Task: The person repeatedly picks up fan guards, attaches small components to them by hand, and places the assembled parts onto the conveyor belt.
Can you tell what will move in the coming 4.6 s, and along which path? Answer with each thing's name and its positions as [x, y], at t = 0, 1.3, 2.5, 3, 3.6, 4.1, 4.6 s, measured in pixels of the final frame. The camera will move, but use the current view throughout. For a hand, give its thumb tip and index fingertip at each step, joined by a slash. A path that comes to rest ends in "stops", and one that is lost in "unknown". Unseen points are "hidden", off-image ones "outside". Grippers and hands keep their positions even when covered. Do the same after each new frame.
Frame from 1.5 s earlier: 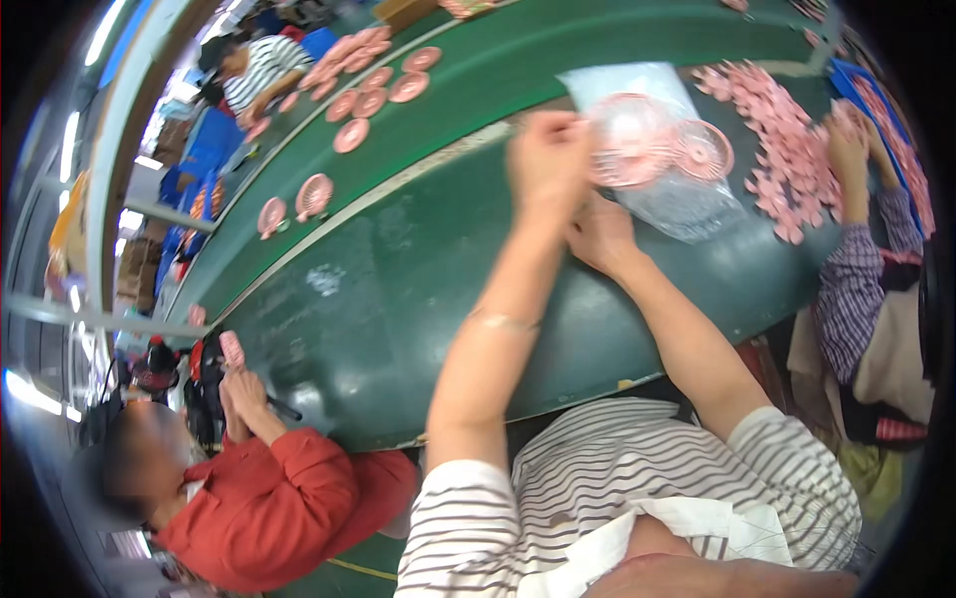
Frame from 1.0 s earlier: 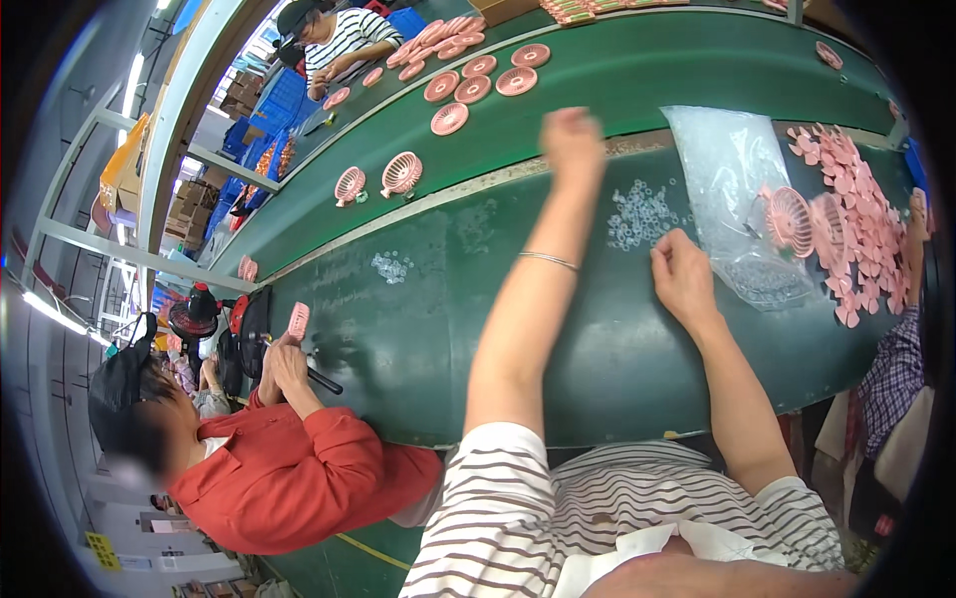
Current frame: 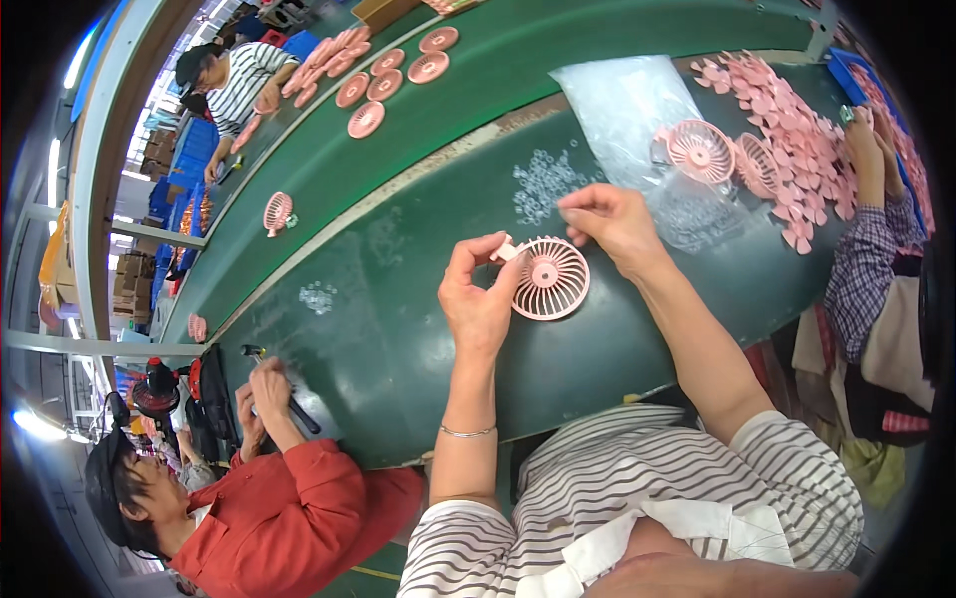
pink fan guard: [547, 278] [743, 103] stops
pink fan guard: [278, 212] [278, 212] [445, 211] [556, 297] [560, 305] stops
left hand: [517, 253]/[498, 238] [574, 87]/[569, 76] [420, 210]/[409, 208] [524, 285]/[513, 284] [540, 285]/[521, 255] [542, 285]/[521, 260] [539, 282]/[514, 262]
right hand: [564, 215]/[560, 206] [557, 226]/[553, 227] [565, 222]/[560, 218] [548, 230]/[542, 224] [543, 243]/[534, 238] stops

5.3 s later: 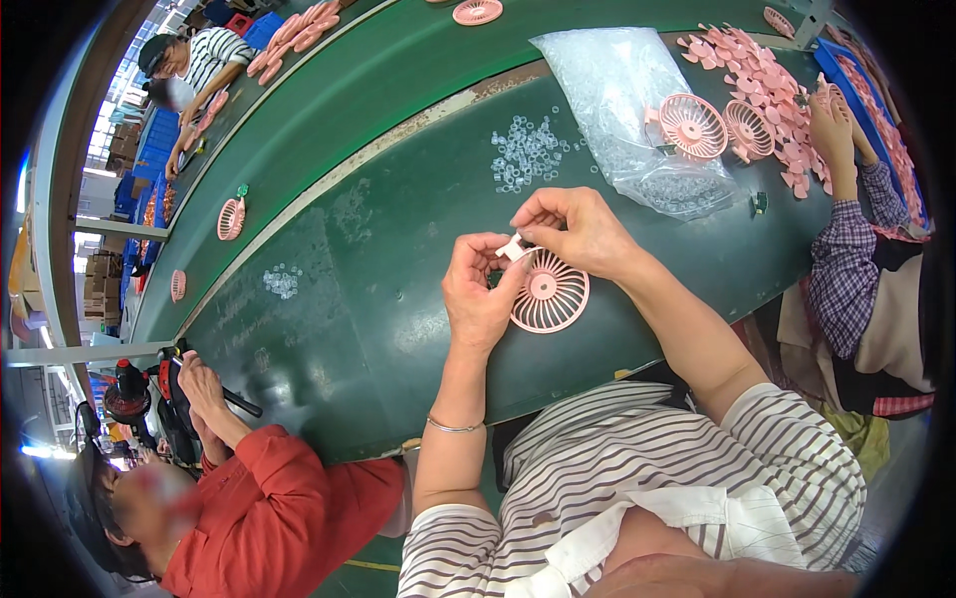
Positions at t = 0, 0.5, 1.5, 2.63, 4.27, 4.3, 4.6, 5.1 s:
pink fan guard: [547, 290] [548, 291] [537, 282] [710, 69] stops
pink fan guard: [230, 218] [230, 218] [230, 218] [230, 218] [518, 311] [519, 309] [553, 287] [595, 244]
left hand: [528, 258]/[504, 239] [529, 259]/[507, 242] [511, 252]/[492, 228] [517, 30]/[504, 18] [481, 284]/[461, 266] [482, 283]/[464, 264] [500, 259]/[485, 236] [550, 228]/[531, 211]
right hand: [527, 231]/[522, 225] [532, 228]/[520, 224] [531, 219]/[504, 204] [554, 184]/[558, 173] [565, 167]/[563, 161] [564, 167]/[562, 161] [562, 172]/[561, 164] [547, 194]/[539, 185]

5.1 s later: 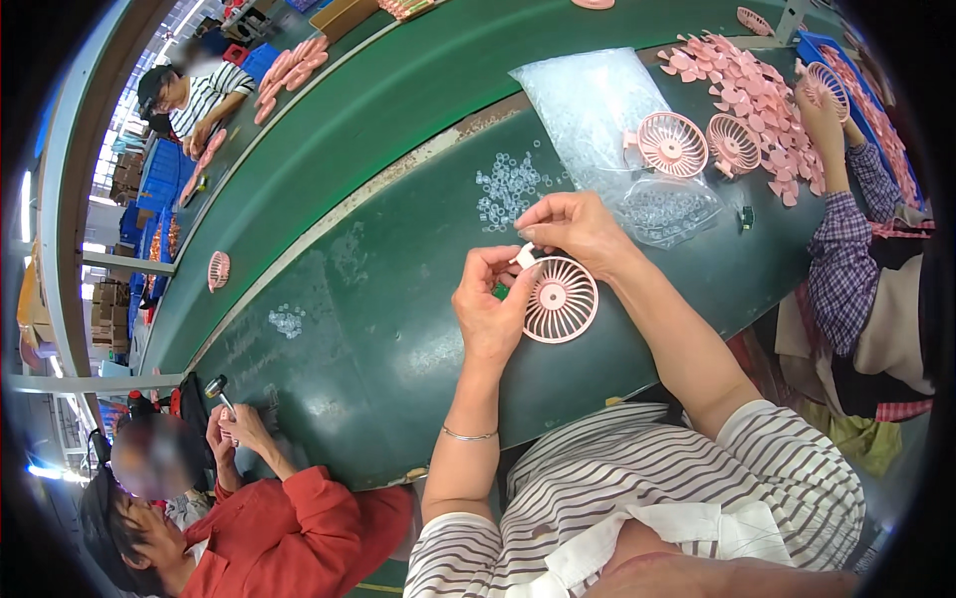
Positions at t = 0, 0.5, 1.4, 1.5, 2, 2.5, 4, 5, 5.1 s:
pink fan guard: [556, 299] [551, 303] [527, 294] [547, 288] [531, 312] [482, 271] hidden hidden hidden
pink fan guard: [218, 271] [218, 271] [218, 271] [218, 271] [218, 271] [218, 271] [313, 184] [560, 301] [547, 296]
left hand: [534, 267]/[515, 251] [532, 267]/[511, 252] [514, 257]/[496, 248] [515, 252]/[502, 244] [486, 259]/[473, 238] [450, 246]/[437, 233] [338, 200]/[329, 200] [522, 259]/[506, 237] [523, 260]/[507, 239]
right hand: [530, 232]/[523, 224] [529, 238]/[521, 233] [524, 237]/[514, 229] [525, 250]/[520, 244] [492, 261]/[484, 242] [561, 208]/[561, 198] [564, 212]/[560, 205] [546, 226]/[539, 223] [544, 230]/[539, 228]

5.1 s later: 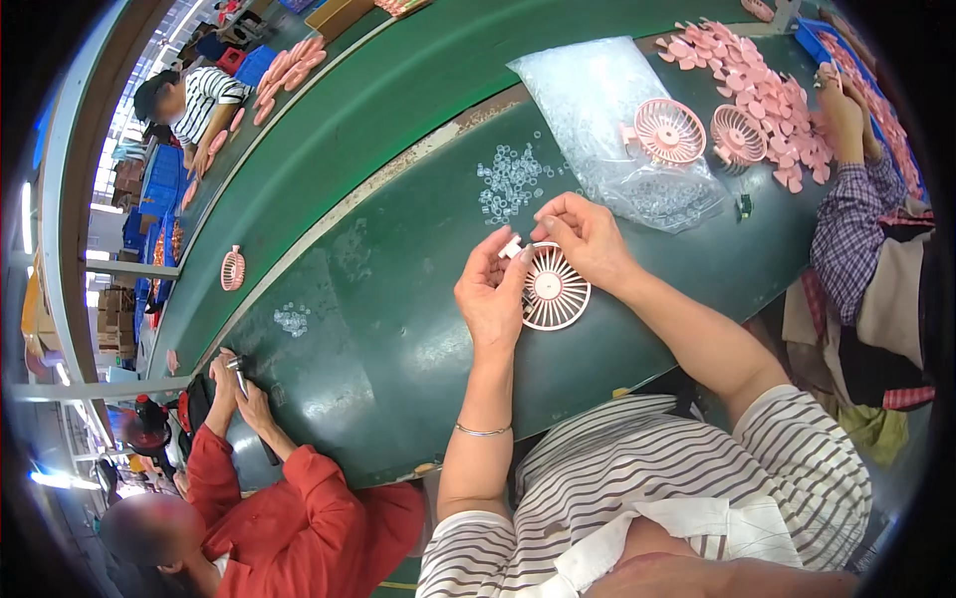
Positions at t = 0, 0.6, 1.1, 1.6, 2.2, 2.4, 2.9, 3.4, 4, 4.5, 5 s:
pink fan guard: [550, 286] [556, 288] [556, 289] [559, 296] [541, 298] [546, 285] [547, 283] [471, 259] [704, 138] stops
pink fan guard: [233, 269] [233, 269] [233, 269] [233, 269] [233, 269] [233, 269] [233, 269] [233, 269] [233, 269] [313, 193] [519, 309]
left hand: [526, 251]/[510, 230] [533, 257]/[514, 245] [533, 260]/[516, 236] [541, 264]/[522, 246] [524, 258]/[507, 243] [522, 255]/[500, 230] [522, 254]/[506, 228] [434, 243]/[426, 228] [424, 110]/[402, 96] [357, 209]/[350, 219] [466, 260]/[450, 244]
right hand: [547, 220]/[542, 219] [546, 215]/[542, 216] [546, 218]/[542, 214] [543, 234]/[539, 229] [537, 265]/[518, 243] [543, 240]/[524, 214] [539, 225]/[516, 235] [563, 196]/[558, 191] [562, 218]/[562, 213] [563, 213]/[563, 208] [549, 221]/[547, 217]

